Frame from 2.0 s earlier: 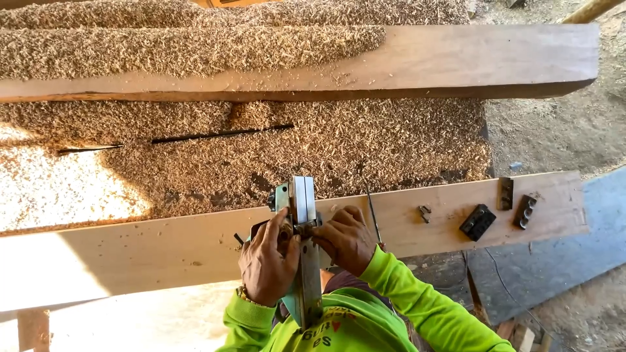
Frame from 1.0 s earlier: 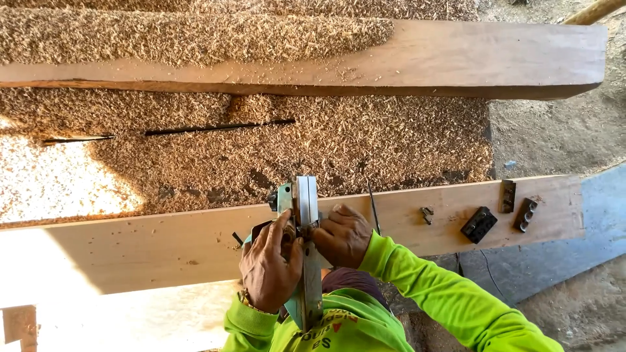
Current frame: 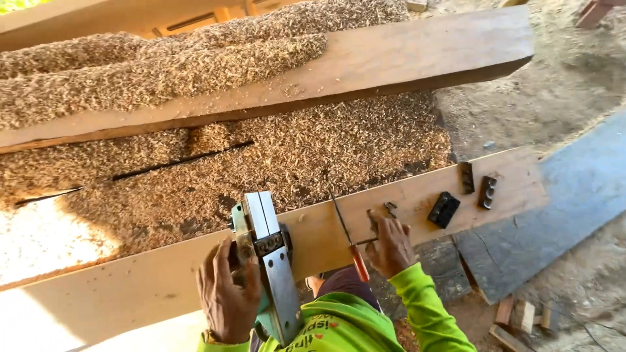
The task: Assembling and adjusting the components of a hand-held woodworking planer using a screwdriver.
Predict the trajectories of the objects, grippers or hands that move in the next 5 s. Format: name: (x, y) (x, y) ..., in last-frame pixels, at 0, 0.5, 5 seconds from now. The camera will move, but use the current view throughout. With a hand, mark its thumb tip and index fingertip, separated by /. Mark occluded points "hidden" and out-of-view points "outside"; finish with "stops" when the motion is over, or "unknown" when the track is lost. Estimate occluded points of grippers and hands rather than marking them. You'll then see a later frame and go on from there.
metal T-handle socket wrench: (372, 231) (364, 224) (363, 211)
left hand: (251, 260)/(222, 239) (268, 286)/(204, 270) unknown
right hand: (367, 243)/(369, 213) (364, 241)/(364, 212) (407, 314)/(404, 311)

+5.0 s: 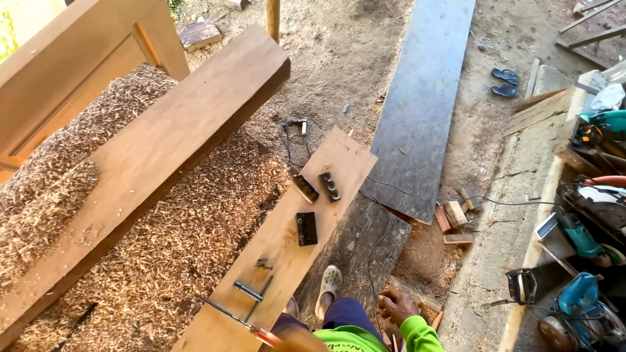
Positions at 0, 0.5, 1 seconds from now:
right hand: (382, 296)/(380, 293) (420, 292)/(417, 293) (405, 233)/(404, 229)

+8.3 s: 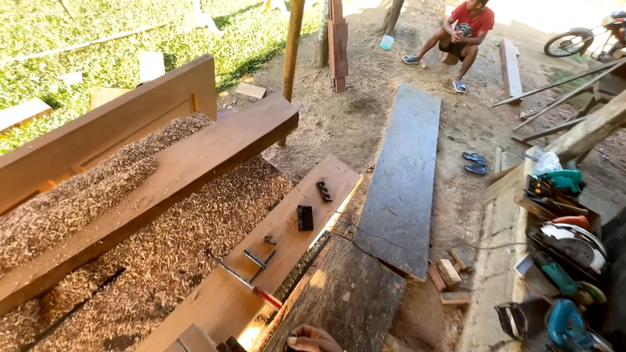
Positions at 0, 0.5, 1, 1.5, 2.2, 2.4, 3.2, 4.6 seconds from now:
planer blade with shiny edge: hidden hidden (267, 341) (288, 314) outside outside outside outside
right hand: (295, 334)/(295, 334) (280, 331)/(280, 326) (280, 336)/(276, 332) (299, 305)/(298, 306) outside outside (258, 331)/(250, 319) outside

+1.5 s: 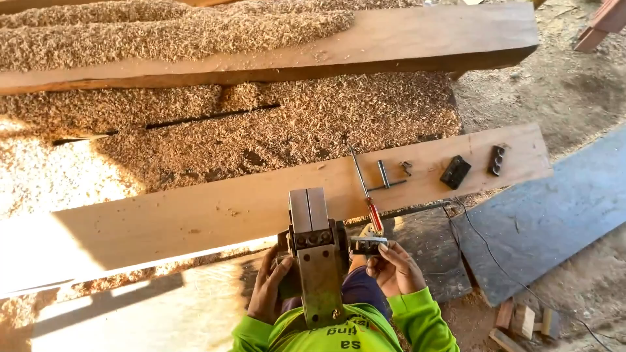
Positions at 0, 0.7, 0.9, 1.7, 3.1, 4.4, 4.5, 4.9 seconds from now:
planer blade with shiny edge: (370, 245) (316, 273) (315, 269) (266, 250) (307, 250) stops
left hand: (284, 264)/(285, 245) (297, 283)/(301, 283) (288, 283)/(293, 282) (246, 268)/(248, 265) (288, 254)/(292, 255) (291, 255)/(288, 254) stops
right hand: (385, 248)/(383, 247) (339, 268)/(341, 268) (340, 263)/(338, 263) (340, 236)/(338, 221) (331, 261)/(332, 253) (326, 252)/(333, 253) stops

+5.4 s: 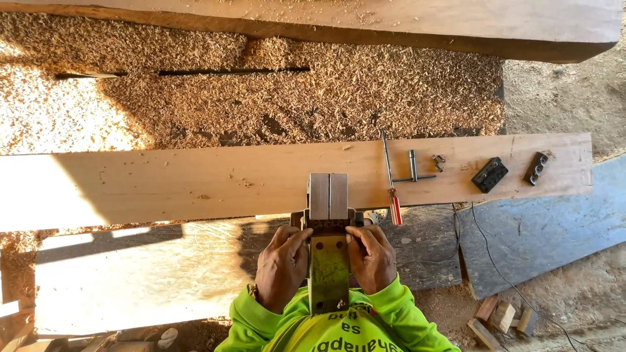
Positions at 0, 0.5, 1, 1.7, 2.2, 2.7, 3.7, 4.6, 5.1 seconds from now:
green and silver electric planer: (328, 243) (330, 243) (329, 242) (332, 242) (334, 241) (337, 241) (336, 239) (310, 226) (315, 229)
left hand: (302, 244)/(308, 231) (302, 244)/(308, 232) (302, 244)/(308, 233) (301, 246)/(307, 234) (301, 245)/(307, 234) (298, 245)/(304, 235) (303, 249)/(293, 224) (282, 239)/(270, 215) unknown
right hand: (349, 238)/(350, 228) (352, 238)/(351, 228) (352, 238)/(350, 229) (353, 240)/(351, 231) (353, 239)/(350, 231) (351, 239)/(349, 231) (424, 184)/(426, 178) (470, 178)/(491, 186) (462, 169)/(484, 179)

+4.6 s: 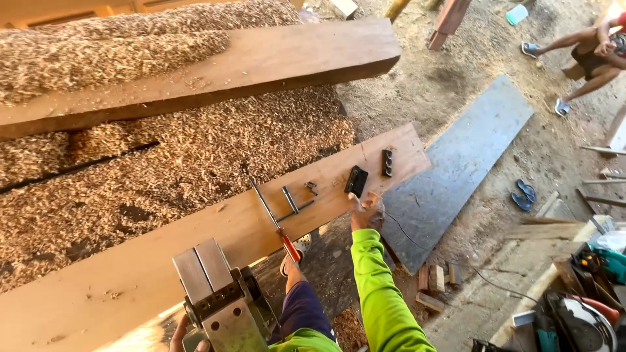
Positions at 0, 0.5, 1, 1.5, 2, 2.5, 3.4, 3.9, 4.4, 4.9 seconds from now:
green and silver electric planer: (223, 305) (223, 309) (223, 315) (223, 322) (229, 318) (229, 318) (223, 322) stops
dark three-hole blade clamp plate: (387, 163) (387, 163) (387, 163) (388, 171) (401, 185) (265, 286) (211, 336) (206, 314) stops
right hand: (351, 194)/(370, 193) (343, 189)/(363, 190) (387, 183)/(398, 185) (390, 179)/(399, 179) (409, 193)/(411, 195) (304, 282)/(299, 269) (262, 313)/(267, 305) (253, 291)/(259, 286) (253, 294)/(260, 291) (254, 296)/(251, 286)

